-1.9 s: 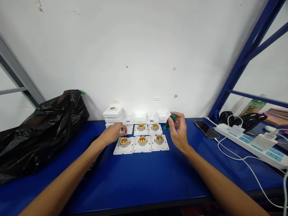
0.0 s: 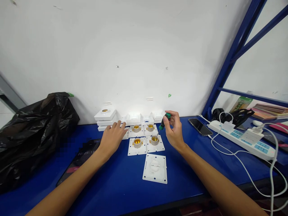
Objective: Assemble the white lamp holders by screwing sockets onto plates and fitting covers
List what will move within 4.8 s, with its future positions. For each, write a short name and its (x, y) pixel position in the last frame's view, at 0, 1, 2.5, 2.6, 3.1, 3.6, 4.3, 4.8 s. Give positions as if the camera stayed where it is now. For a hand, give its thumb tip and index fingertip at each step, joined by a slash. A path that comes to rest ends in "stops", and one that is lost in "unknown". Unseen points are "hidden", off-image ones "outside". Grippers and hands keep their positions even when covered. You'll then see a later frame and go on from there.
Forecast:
green and black screwdriver: (163, 124) (166, 122) (161, 128) (159, 130) (179, 119) (177, 118) (173, 121) (170, 124)
white square base plate: (155, 168) (155, 168) (155, 149) (155, 149) (155, 158) (153, 165) stops
round brass-lined lamp socket: (169, 134) (169, 134) (169, 134) (169, 134) (169, 134) (170, 134) (154, 140) (153, 159)
white plate with brass socket: (155, 143) (156, 143) (132, 144) (131, 144) (132, 147) stops
left hand: (126, 129)/(125, 126) (155, 143)/(154, 136) (151, 158)/(149, 147) (152, 159)/(149, 147) (149, 175)/(150, 151) (165, 135)/(171, 132) (159, 144)/(158, 133) (154, 164)/(162, 152)
right hand: (164, 118)/(164, 114) (168, 116)/(168, 112) (159, 121)/(160, 118) (157, 124)/(157, 120) (177, 109)/(176, 108) (174, 112)/(172, 110) (170, 114)/(169, 114) (166, 117)/(165, 116)

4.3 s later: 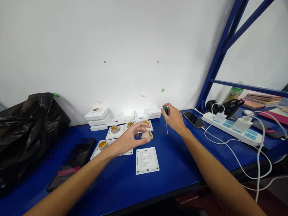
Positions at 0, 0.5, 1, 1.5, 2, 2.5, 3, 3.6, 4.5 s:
green and black screwdriver: (166, 116) (163, 119) (163, 119) (159, 124) (154, 126) (154, 126) (154, 126) (154, 127) (156, 125)
white square base plate: (147, 160) (147, 160) (147, 162) (152, 158) (153, 154) stops
round brass-lined lamp socket: (147, 136) (145, 155) (143, 156) (148, 154) (151, 154) (151, 149) stops
left hand: (151, 140)/(151, 130) (147, 160)/(155, 147) (143, 174)/(155, 150) (156, 165)/(156, 144) (150, 162)/(151, 142) (152, 151)/(153, 144) (152, 150)/(154, 145) (153, 151)/(153, 142) (151, 151)/(152, 145)
right hand: (162, 109)/(162, 109) (159, 113)/(159, 112) (158, 113)/(158, 112) (154, 113)/(155, 113) (150, 118)/(149, 116) (150, 118)/(149, 116) (150, 118)/(149, 116) (150, 118)/(148, 116) (153, 116)/(153, 113)

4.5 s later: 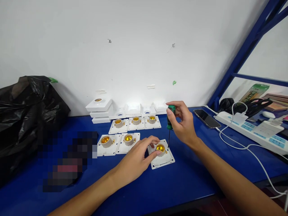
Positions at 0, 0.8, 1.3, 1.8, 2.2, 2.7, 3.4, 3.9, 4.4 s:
green and black screwdriver: (170, 122) (164, 126) (165, 125) (166, 125) (166, 126) (167, 126) (166, 126) (166, 127) (179, 111)
left hand: (161, 151)/(161, 144) (162, 151)/(162, 147) (162, 150)/(162, 148) (156, 152)/(157, 156) (156, 153)/(157, 157) (157, 154)/(157, 157) (157, 153)/(156, 158) (156, 154)/(156, 158) (157, 158)/(155, 155)
right hand: (167, 111)/(167, 107) (160, 117)/(159, 114) (161, 116)/(160, 112) (161, 117)/(161, 113) (162, 117)/(162, 113) (163, 117)/(162, 113) (161, 118)/(161, 113) (161, 119)/(160, 113) (177, 104)/(178, 97)

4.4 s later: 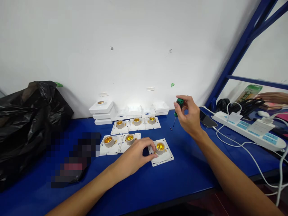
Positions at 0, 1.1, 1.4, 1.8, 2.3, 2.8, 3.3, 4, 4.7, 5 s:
green and black screwdriver: (177, 112) (171, 116) (168, 118) (169, 120) (170, 121) (169, 122) (168, 123) (168, 123) (165, 121) (165, 120)
left hand: (158, 156)/(155, 154) (159, 147)/(158, 140) (158, 146)/(160, 147) (157, 144)/(158, 146) (156, 144)/(155, 146) (157, 145)/(157, 147) (155, 144)/(155, 146) stops
right hand: (175, 105)/(175, 99) (174, 103)/(175, 100) (171, 105)/(170, 103) (172, 109)/(173, 104) (176, 109)/(177, 105) (174, 112)/(174, 106) (171, 114)/(174, 107) (172, 115)/(174, 107) (165, 117)/(168, 106) (163, 119)/(166, 104)

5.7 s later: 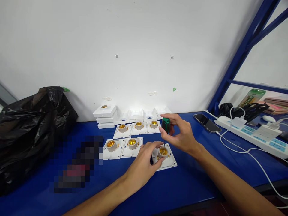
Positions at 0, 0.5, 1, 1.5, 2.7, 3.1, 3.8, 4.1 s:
right hand: (161, 129)/(160, 118) (160, 130)/(161, 118) (159, 131)/(159, 119) (157, 133)/(157, 120) (157, 135)/(161, 120) (156, 137)/(156, 120) stops

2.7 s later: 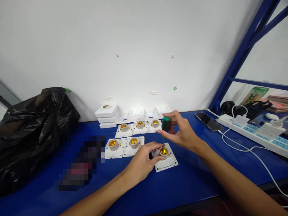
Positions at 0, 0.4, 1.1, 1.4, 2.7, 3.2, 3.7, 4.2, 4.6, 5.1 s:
green and black screwdriver: (166, 128) (163, 129) (162, 129) (162, 130) (162, 128) (162, 131) (161, 131) (163, 127) (163, 128) (160, 132)
right hand: (158, 134)/(162, 119) (157, 135)/(157, 119) (158, 135)/(156, 120) (158, 135)/(156, 120) (158, 135)/(156, 119) (159, 136)/(155, 124) (157, 139)/(154, 125) (158, 135)/(158, 120) (157, 137)/(156, 122) (157, 141)/(153, 125)

